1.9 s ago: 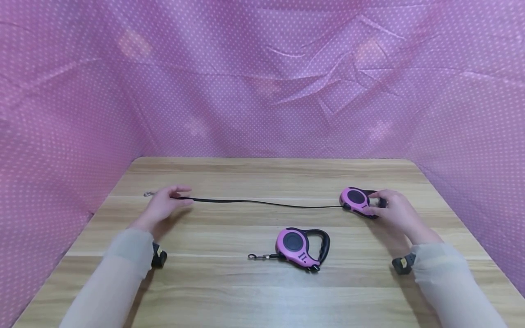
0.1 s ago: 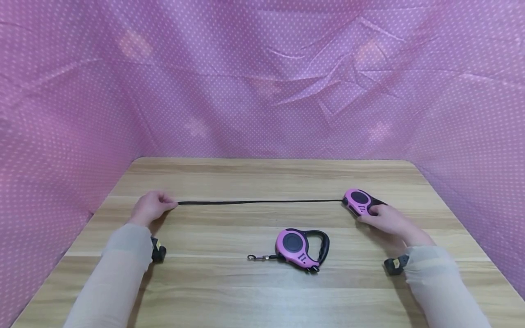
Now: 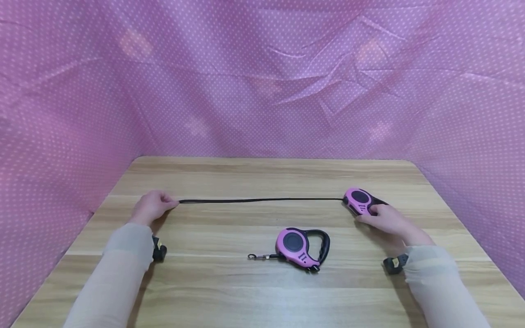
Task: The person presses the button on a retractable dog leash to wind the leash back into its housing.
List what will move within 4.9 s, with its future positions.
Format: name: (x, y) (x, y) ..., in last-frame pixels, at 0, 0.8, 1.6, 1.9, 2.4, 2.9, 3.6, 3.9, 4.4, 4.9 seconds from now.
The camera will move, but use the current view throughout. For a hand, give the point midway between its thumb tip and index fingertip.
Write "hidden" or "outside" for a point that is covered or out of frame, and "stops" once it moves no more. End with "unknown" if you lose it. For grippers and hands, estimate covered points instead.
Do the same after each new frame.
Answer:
pink and black retractable dog leash: (363, 201) (368, 199) (373, 196) (377, 197) (377, 197) (376, 196) (375, 195) (373, 196) (370, 196) (368, 196)
left hand: (172, 205) (175, 201) (179, 196) (175, 199) (171, 196) (172, 194) (177, 194) (179, 194) (182, 194) (185, 195)
right hand: (358, 220) (359, 213) (365, 213) (367, 213) (369, 213) (369, 213) (370, 212) (367, 213) stops

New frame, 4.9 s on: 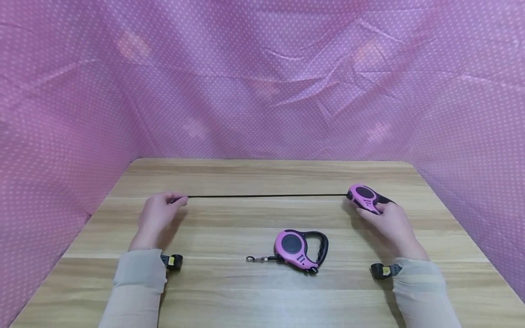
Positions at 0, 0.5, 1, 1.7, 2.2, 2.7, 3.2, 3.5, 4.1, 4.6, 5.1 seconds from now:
pink and black retractable dog leash: (367, 198) (364, 198) (362, 197) (359, 197) (357, 197) (355, 198) (353, 198) (351, 198) (349, 199) (348, 200) (345, 200)
left hand: (183, 198) (186, 198) (189, 198) (193, 198) (195, 198) (200, 199) (203, 200) (204, 200) (206, 201) stops
right hand: (362, 215) (359, 215) (357, 214) (354, 214) (353, 214) (351, 214) (348, 215) (348, 215) (345, 216) stops

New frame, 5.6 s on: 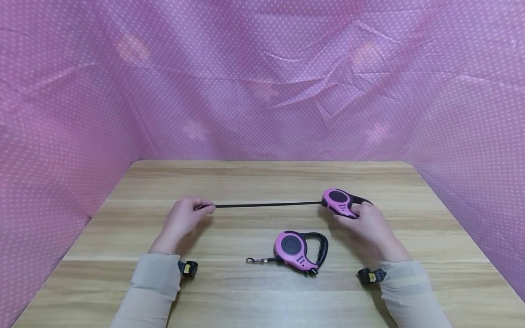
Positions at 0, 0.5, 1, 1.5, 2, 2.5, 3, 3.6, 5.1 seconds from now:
pink and black retractable dog leash: (341, 202) (339, 203) (337, 203) (336, 203) (334, 204) (332, 205) (330, 206) (329, 206) (326, 207)
left hand: (211, 205) (210, 204) (214, 207) (213, 207) (216, 208) (219, 210) (219, 212) (225, 214) (237, 221)
right hand: (339, 219) (338, 221) (337, 222) (335, 222) (333, 223) (331, 224) (331, 224) (330, 224) (327, 226)

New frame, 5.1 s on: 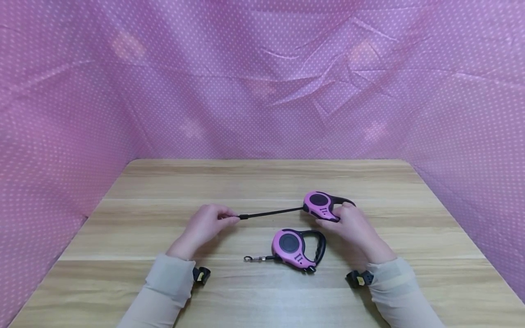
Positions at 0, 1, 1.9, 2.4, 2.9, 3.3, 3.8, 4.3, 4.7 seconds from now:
pink and black retractable dog leash: (323, 205) (322, 204) (318, 205) (316, 205) (311, 206) (306, 208) (301, 210) (298, 213) (295, 214)
left hand: (235, 219) (238, 219) (242, 220) (244, 221) (246, 221) (247, 222) (250, 224) (255, 226) (256, 227)
right hand: (324, 224) (323, 223) (319, 225) (317, 225) (314, 227) (309, 229) (305, 233) (303, 235) (299, 237)

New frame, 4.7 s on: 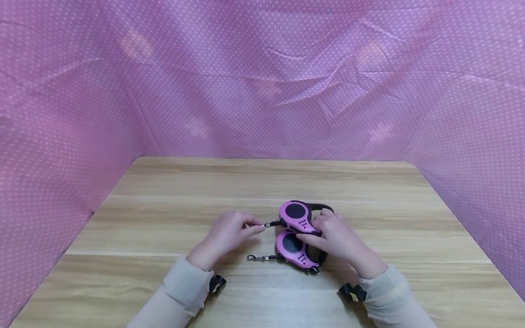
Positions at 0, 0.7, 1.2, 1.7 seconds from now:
pink and black retractable dog leash: (300, 216) (301, 212) (300, 203) (298, 206)
right hand: (304, 238) (304, 234) (306, 223) (304, 223)

